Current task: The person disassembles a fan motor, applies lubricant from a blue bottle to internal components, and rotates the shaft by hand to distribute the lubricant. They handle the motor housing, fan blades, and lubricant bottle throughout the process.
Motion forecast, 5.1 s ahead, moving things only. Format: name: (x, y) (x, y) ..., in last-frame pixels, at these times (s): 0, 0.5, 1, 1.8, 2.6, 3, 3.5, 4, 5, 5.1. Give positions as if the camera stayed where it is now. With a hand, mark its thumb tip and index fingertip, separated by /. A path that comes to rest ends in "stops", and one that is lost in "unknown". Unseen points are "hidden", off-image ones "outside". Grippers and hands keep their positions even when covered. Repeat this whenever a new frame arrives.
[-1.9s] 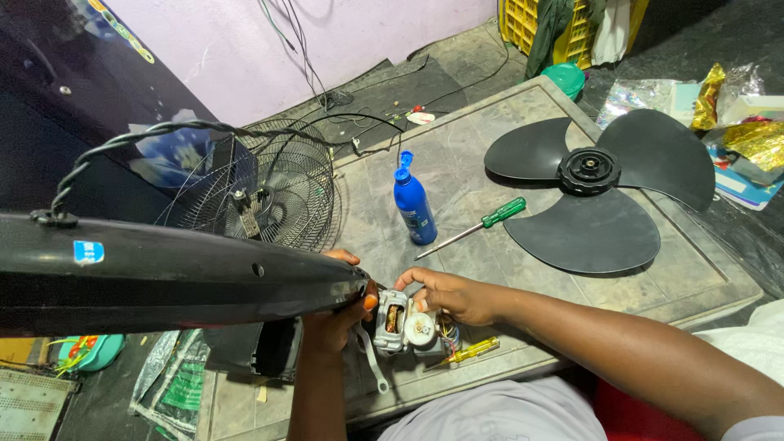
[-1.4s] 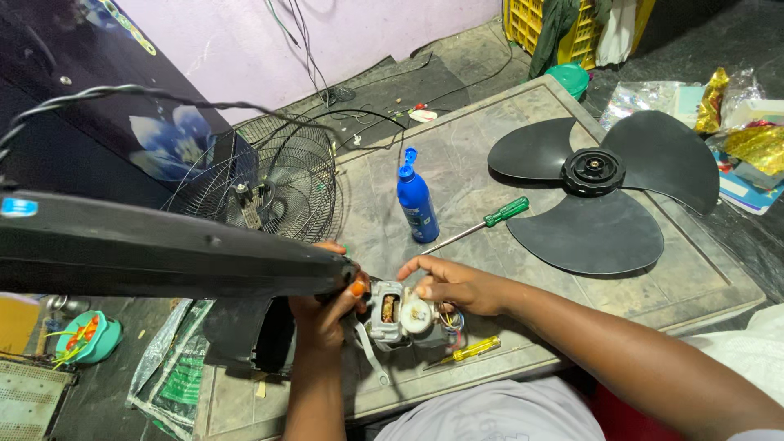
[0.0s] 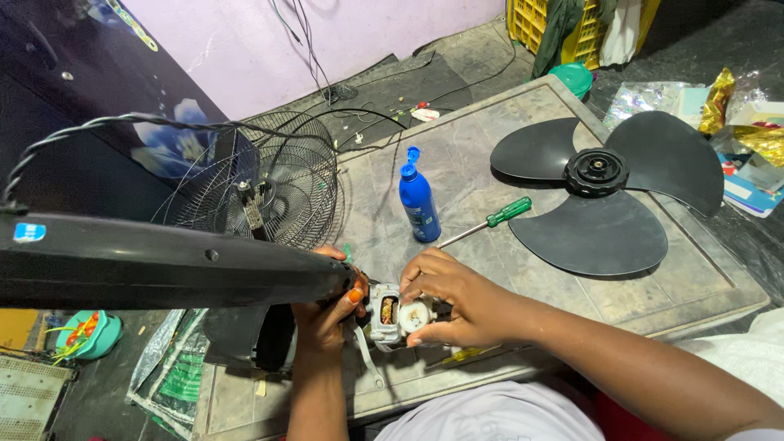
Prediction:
black fan column with attached motor: (218, 269) (233, 261) (222, 223) (237, 235) (232, 234) (232, 225) (229, 235) (238, 230) (247, 232) (252, 238)
left hand: (361, 290)/(339, 254) (381, 308)/(367, 265) (367, 273)/(345, 269) (383, 296)/(363, 261) (380, 293)/(359, 261) (372, 283)/(352, 274) (376, 270)/(355, 273) (385, 279)/(363, 276) (386, 288)/(366, 273) (387, 289)/(367, 271)
right hand: (415, 349)/(409, 305) (448, 370)/(414, 337) (418, 314)/(411, 279) (446, 355)/(417, 328) (449, 339)/(419, 311) (436, 313)/(406, 295) (422, 291)/(430, 267) (444, 307)/(405, 279) (443, 337)/(413, 316) (443, 339)/(417, 311)

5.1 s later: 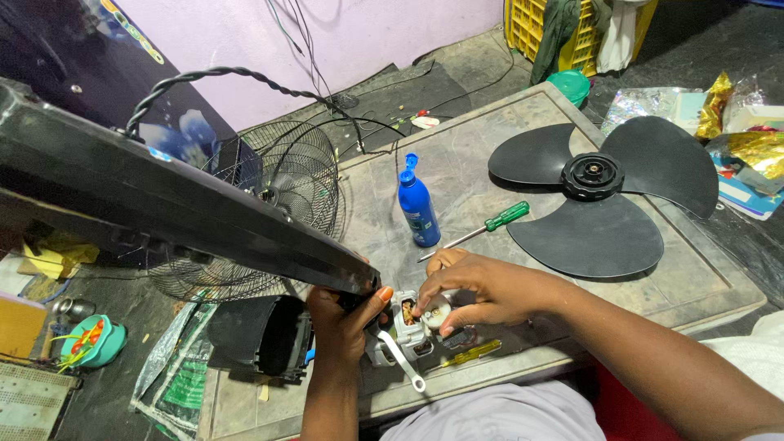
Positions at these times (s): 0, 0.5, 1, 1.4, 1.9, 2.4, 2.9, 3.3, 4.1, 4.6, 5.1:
black fan column with attached motor: (257, 239) (268, 225) (297, 226) (307, 222) (303, 220) (305, 220) (302, 221) (301, 219) (306, 212) (319, 203) (320, 199)
black plastic motor cover: (256, 334) (256, 334) (256, 334) (256, 334) (256, 334) (256, 334) (256, 334) (256, 334) (256, 334) (256, 334) (246, 322)
left hand: (389, 289)/(369, 271) (389, 286)/(369, 277) (395, 283)/(377, 276) (399, 278)/(379, 271) (397, 279)/(380, 272) (395, 276)/(379, 270) (391, 274)/(374, 263) (392, 274)/(377, 266) (394, 272)/(376, 260) (393, 270)/(375, 257) (387, 265)/(370, 258)
right hand: (444, 338)/(419, 311) (434, 340)/(427, 292) (443, 316)/(424, 295) (436, 318)/(429, 291) (473, 313)/(427, 257) (547, 254)/(539, 197) (630, 354)/(608, 317) (737, 340)/(750, 331) unknown

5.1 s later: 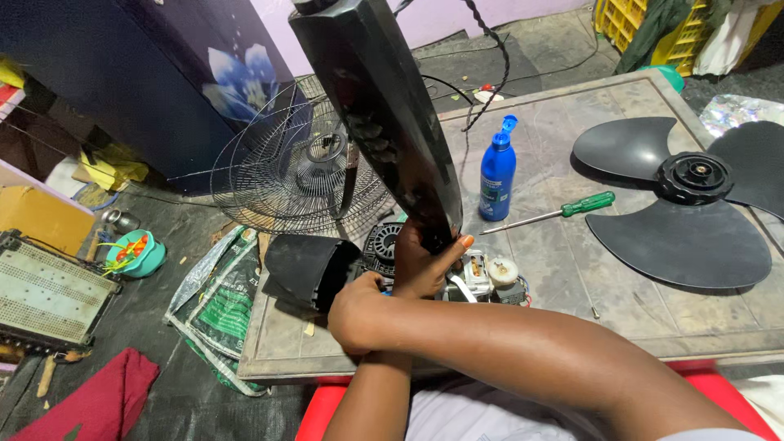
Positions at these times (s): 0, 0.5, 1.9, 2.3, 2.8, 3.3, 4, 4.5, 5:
black fan column with attached motor: (410, 159) (404, 162) (395, 172) (395, 171) (415, 168) (407, 165) (409, 163) (409, 178) (391, 174)
black plastic motor cover: (311, 269) (309, 285) (307, 293) stops
blue-handled paintbrush: (374, 306) (377, 301) (353, 332) stops
left hand: (468, 239)/(449, 230) (468, 241)/(447, 227) (472, 248)/(457, 238) (473, 246)/(455, 233) (478, 244)/(464, 238) (476, 244)/(459, 233) (474, 240)/(462, 235) (480, 251)/(460, 242) (470, 251)/(454, 240)
right hand: (359, 337)/(360, 326) (329, 340)/(326, 325) outside (741, 223)/(757, 229) (771, 229)/(770, 241) (581, 332)/(552, 302) (489, 314)/(481, 256) (536, 311)/(494, 282) (560, 245)/(550, 235)

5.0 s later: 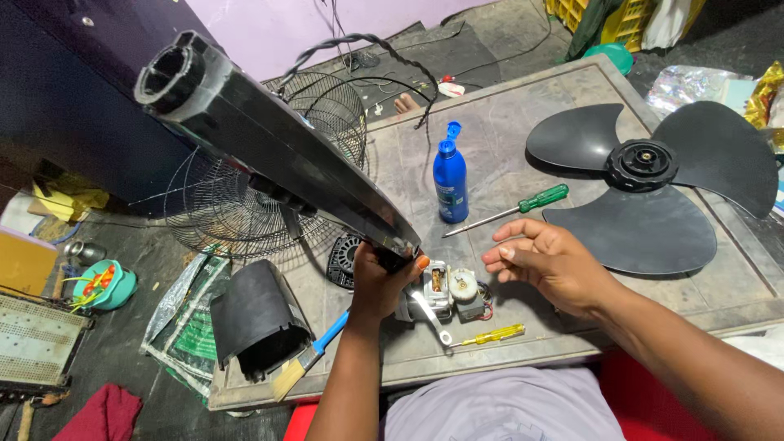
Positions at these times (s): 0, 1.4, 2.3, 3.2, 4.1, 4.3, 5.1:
left hand: (424, 263)/(406, 253) (422, 261)/(403, 248) (419, 256)/(401, 240) (422, 260)/(403, 242) (422, 262)/(408, 234) stops
right hand: (506, 250)/(497, 240) (496, 250)/(479, 233) (434, 277)/(427, 240) (431, 277)/(429, 268) (434, 288)/(430, 268) (438, 283)/(430, 267) (441, 289)/(426, 268)

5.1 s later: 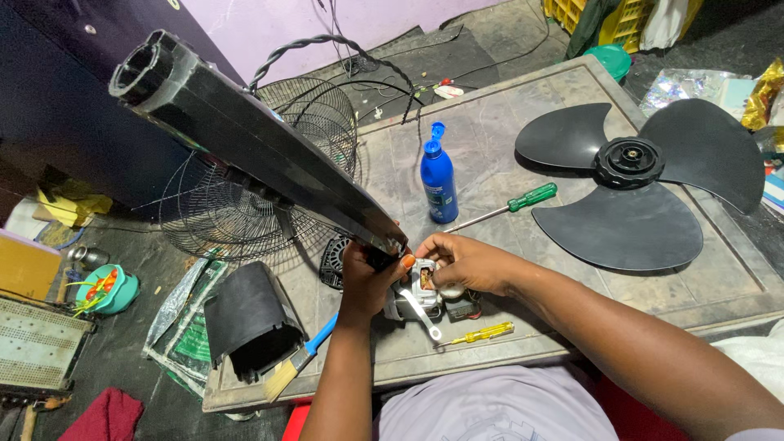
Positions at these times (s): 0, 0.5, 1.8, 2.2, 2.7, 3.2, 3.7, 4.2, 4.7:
black fan column with attached motor: (321, 186) (319, 192) (224, 285) (216, 311) (227, 324) (239, 333) (226, 295) (230, 261) (247, 221)
left hand: (410, 261)/(395, 229) (410, 263)/(397, 230) (355, 288)/(339, 239) (340, 317)/(323, 256) (354, 325)/(336, 263) (374, 330)/(351, 264) (355, 309)/(344, 249) (357, 289)/(351, 236) (377, 274)/(371, 229)
right hand: (431, 285)/(416, 264) (435, 256)/(428, 251) (479, 372)/(419, 255) (482, 393)/(418, 263) (485, 392)/(414, 270) (495, 380)/(409, 270) (488, 398)/(413, 273) (489, 398)/(419, 270) (498, 379)/(430, 266)

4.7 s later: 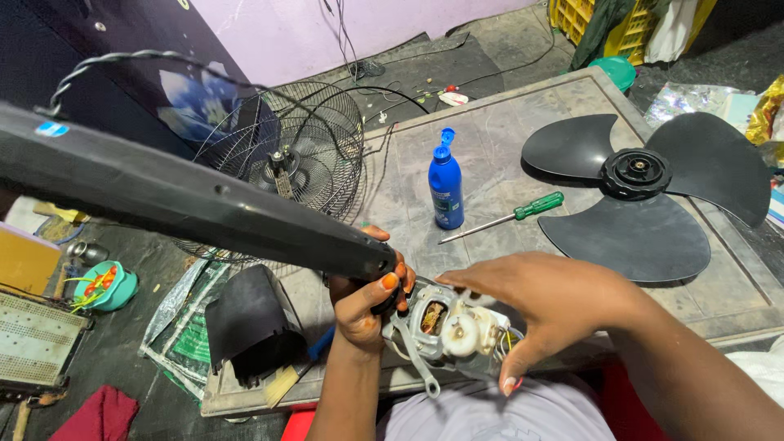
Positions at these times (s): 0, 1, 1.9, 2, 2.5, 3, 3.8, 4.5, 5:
black fan column with attached motor: (257, 224) (248, 261) (260, 256) (259, 255) (259, 255) (265, 226) (324, 214) (330, 203) (331, 203)
left hand: (387, 281)/(381, 235) (371, 300)/(373, 244) (392, 288)/(382, 239) (390, 290)/(382, 240) (394, 289)/(384, 239) (399, 284)/(387, 238) (376, 240)/(383, 246) stops
right hand: (509, 393)/(441, 275) (496, 403)/(437, 298) (462, 382)/(470, 306) (462, 382)/(468, 308) (463, 375)/(460, 313) (477, 349)/(463, 300) (455, 266)/(470, 266) (445, 264)/(459, 286) (458, 268)/(441, 274)

